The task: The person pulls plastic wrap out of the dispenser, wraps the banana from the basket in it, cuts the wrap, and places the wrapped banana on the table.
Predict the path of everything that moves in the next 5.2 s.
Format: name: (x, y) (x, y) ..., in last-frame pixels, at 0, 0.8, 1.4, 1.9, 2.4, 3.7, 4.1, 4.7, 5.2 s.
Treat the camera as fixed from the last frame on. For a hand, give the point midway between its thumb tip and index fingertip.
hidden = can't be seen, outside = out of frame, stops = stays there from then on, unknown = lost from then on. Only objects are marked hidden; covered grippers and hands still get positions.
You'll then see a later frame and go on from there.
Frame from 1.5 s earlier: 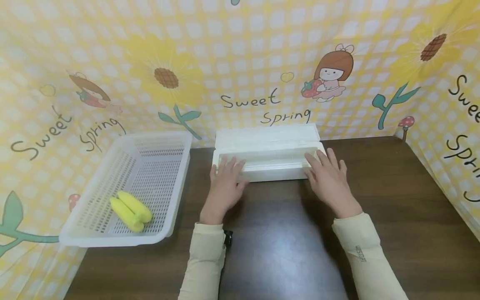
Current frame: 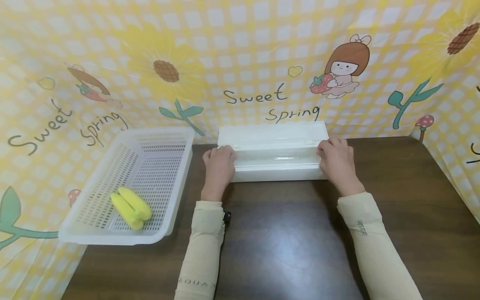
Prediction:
clear plastic wrap sheet: (276, 157) (276, 155) (272, 156) (273, 156) (272, 157) (271, 150) (271, 149) stops
left hand: (227, 156) (227, 151) (226, 155) (224, 161) (223, 161) (222, 151) (219, 151) (217, 148) (219, 143)
right hand: (310, 152) (309, 148) (301, 153) (299, 159) (300, 155) (299, 146) (299, 142) (302, 139) (303, 134)

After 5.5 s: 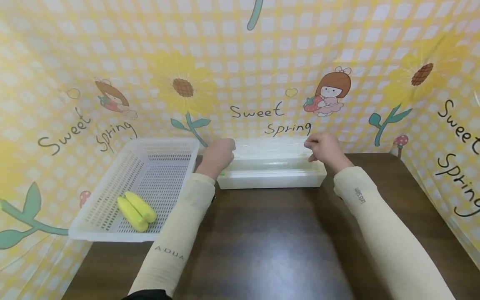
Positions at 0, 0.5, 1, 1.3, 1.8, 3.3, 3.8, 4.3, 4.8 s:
clear plastic wrap sheet: (270, 152) (270, 152) (266, 153) (266, 153) (266, 152) (267, 149) (266, 147) (267, 143) (267, 140)
left hand: (224, 151) (223, 152) (224, 154) (225, 154) (221, 153) (217, 143) (215, 140) (214, 132) (212, 128)
right hand: (295, 146) (297, 144) (289, 148) (291, 154) (293, 150) (299, 141) (301, 137) (303, 130) (304, 125)

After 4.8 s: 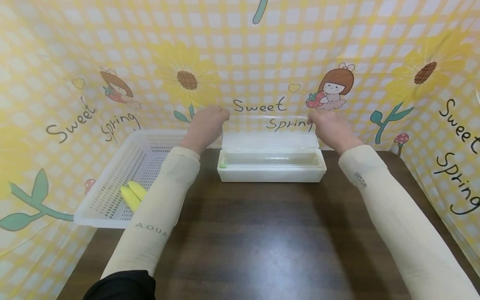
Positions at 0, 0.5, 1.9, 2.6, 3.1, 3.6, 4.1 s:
clear plastic wrap sheet: (269, 135) (269, 133) (270, 127) (270, 124) (270, 122) (271, 119) (271, 115)
left hand: (215, 121) (215, 118) (212, 108) (210, 102) (210, 99) (209, 94) (206, 85)
right hand: (306, 121) (306, 118) (312, 107) (315, 101) (315, 96) (317, 88) (315, 82)

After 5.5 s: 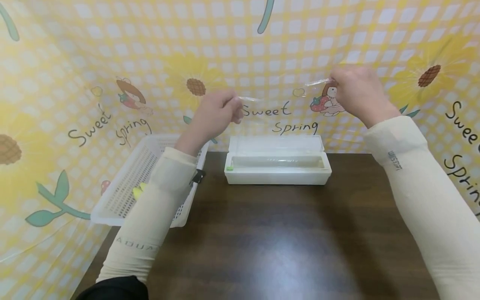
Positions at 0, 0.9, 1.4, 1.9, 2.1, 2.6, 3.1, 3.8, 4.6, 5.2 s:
clear plastic wrap sheet: (281, 123) (285, 154) (287, 191) (283, 208) (282, 211) (279, 215) (279, 214) (280, 213) (279, 217) (280, 217)
left hand: (232, 107) (231, 166) (229, 221) (222, 240) (221, 245) (222, 249) (222, 243) (231, 236) (232, 220) (239, 186)
right hand: (324, 84) (331, 133) (334, 191) (332, 237) (326, 241) (324, 249) (320, 244) (306, 235) (305, 222) (311, 163)

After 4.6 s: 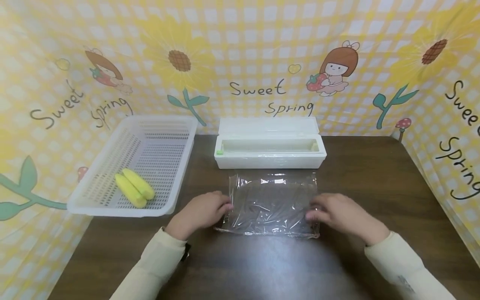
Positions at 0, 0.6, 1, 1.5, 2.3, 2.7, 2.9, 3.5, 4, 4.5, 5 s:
yellow banana bunch: (134, 187) (134, 187) (134, 187) (134, 187) (134, 187) (134, 187) (134, 187) (151, 173) (164, 161) (162, 160) (158, 148)
left hand: (223, 209) (230, 173) (213, 148) (220, 146) (217, 148) (203, 149) (178, 141) unknown
right hand: (298, 210) (305, 148) stops

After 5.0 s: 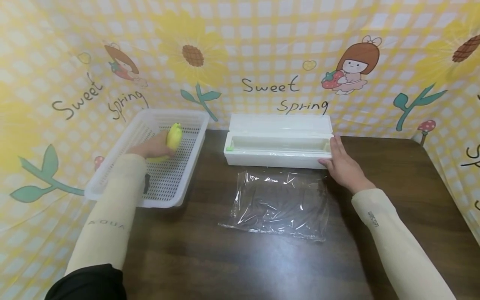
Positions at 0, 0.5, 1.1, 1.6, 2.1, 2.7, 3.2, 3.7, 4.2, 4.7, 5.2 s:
yellow banana bunch: (170, 142) (171, 136) (178, 127) (197, 120) (229, 130) (253, 144) (268, 151) (277, 172) (285, 179) (284, 183) (284, 185)
left hand: (171, 148) (167, 149) (178, 137) (196, 128) (229, 133) (248, 152) (262, 155) (278, 174) (285, 182) (284, 185) (282, 181)

